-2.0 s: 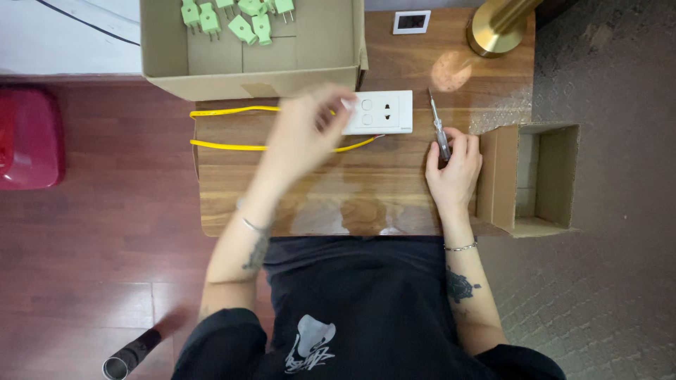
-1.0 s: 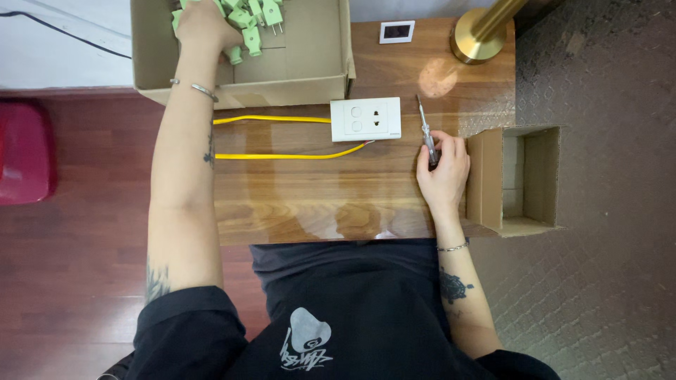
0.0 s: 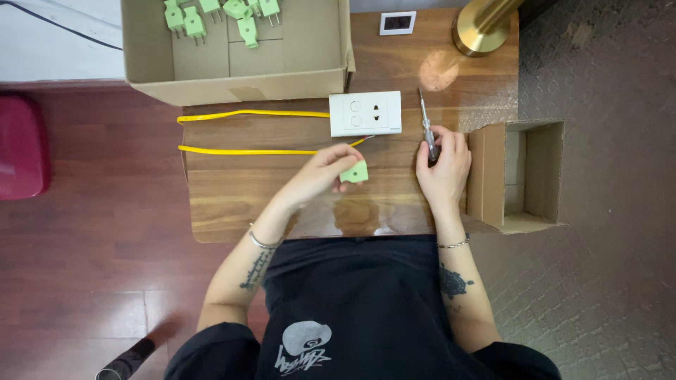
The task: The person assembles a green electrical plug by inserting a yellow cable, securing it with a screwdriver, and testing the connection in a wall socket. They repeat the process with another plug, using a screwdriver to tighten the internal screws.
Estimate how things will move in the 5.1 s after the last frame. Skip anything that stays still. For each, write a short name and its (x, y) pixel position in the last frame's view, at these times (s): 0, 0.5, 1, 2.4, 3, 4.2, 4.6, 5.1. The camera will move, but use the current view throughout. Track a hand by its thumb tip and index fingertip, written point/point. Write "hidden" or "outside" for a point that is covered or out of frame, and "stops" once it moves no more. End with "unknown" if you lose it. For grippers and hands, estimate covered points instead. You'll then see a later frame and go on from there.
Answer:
green plug body: (355, 172) (363, 163) (370, 162) stops
left hand: (356, 159)/(365, 160) (370, 175)/(369, 155) (375, 174)/(368, 157) (373, 168)/(371, 153) (371, 171)/(368, 154) stops
right hand: (424, 146)/(431, 130) (423, 145)/(431, 130) (424, 145)/(431, 129) (430, 334)/(417, 321) (429, 345)/(436, 325) (472, 290)/(521, 306) (416, 152)/(427, 140) (421, 145)/(436, 148)

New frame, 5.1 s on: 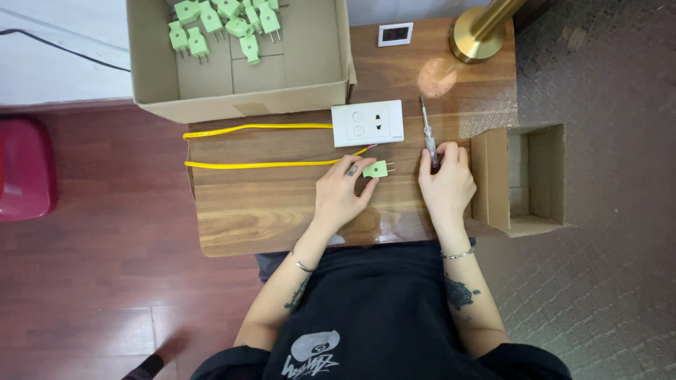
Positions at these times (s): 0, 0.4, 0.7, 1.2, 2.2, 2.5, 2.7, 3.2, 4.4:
clear-handled tester screwdriver: (428, 133) (434, 138) (442, 156) (408, 164) (392, 156) (391, 155) (388, 157) (388, 158) (390, 172)
right hand: (426, 153)/(440, 155) (437, 154)/(450, 156) (439, 156)/(455, 155) (409, 159)/(421, 151) (386, 153)/(389, 135) (383, 153)/(388, 138) (379, 156)/(385, 144) (378, 161)/(385, 146) (389, 169)/(380, 173)

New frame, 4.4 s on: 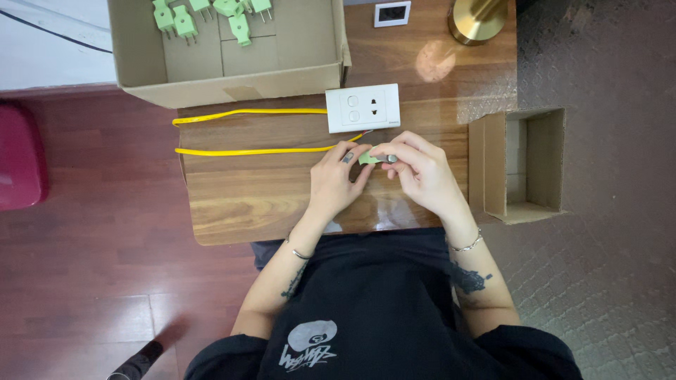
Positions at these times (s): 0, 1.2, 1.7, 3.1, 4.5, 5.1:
right hand: (384, 155)/(375, 159) (365, 163)/(383, 144) (384, 149)/(369, 143) (376, 159)/(369, 150) (376, 156)/(374, 146) (390, 149)/(371, 146)

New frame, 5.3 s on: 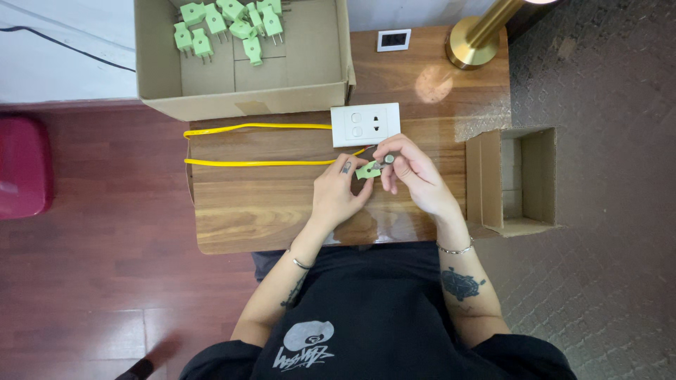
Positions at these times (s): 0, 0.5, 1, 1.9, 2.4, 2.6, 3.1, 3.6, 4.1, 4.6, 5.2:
clear-handled tester screwdriver: (383, 161) (381, 166) (385, 164) (383, 168) (378, 162) (381, 165) (380, 165) (379, 163) (409, 165) (428, 137) (423, 133)
right hand: (398, 157)/(375, 154) (372, 174)/(374, 160) (372, 179)/(379, 152) (368, 179)/(380, 159) (388, 164)/(369, 150) (368, 182)/(373, 152) (374, 168)/(372, 157) (375, 167)/(371, 155) (402, 169)/(409, 158) (430, 152)/(436, 156) (401, 164)/(398, 161)

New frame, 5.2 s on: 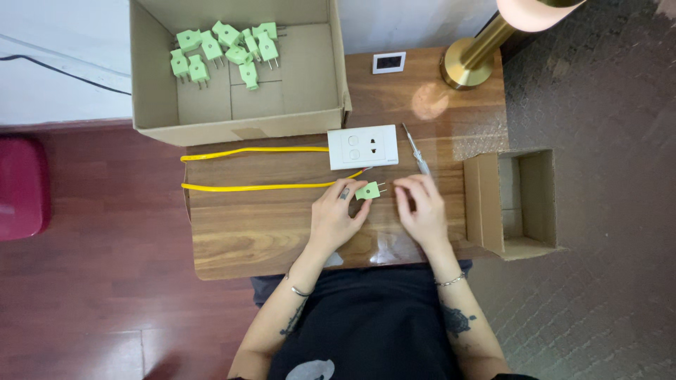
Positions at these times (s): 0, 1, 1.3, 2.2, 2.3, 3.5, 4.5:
green plug body: (368, 191) (363, 197) (369, 206) stops
right hand: (398, 187)/(394, 184) (391, 189)/(384, 186) (392, 191)/(385, 187) (372, 213)/(371, 195) (373, 212)/(371, 195) (388, 191)/(379, 181) (390, 188)/(384, 184)

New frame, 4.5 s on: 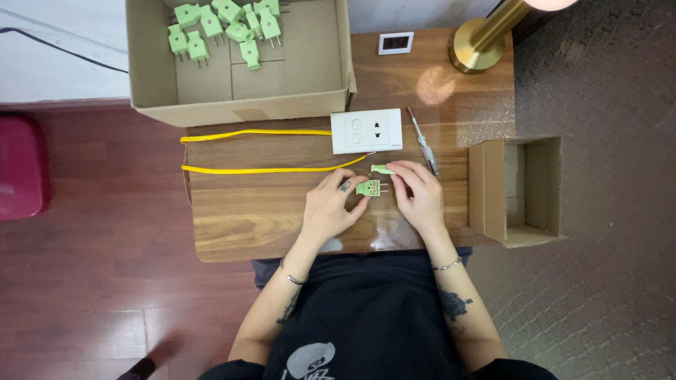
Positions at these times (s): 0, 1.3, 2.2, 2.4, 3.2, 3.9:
right hand: (393, 174)/(386, 169) (386, 183)/(385, 183) (393, 177)/(393, 178) (393, 177)/(393, 176) (383, 191)/(383, 189) (390, 182)/(391, 182)

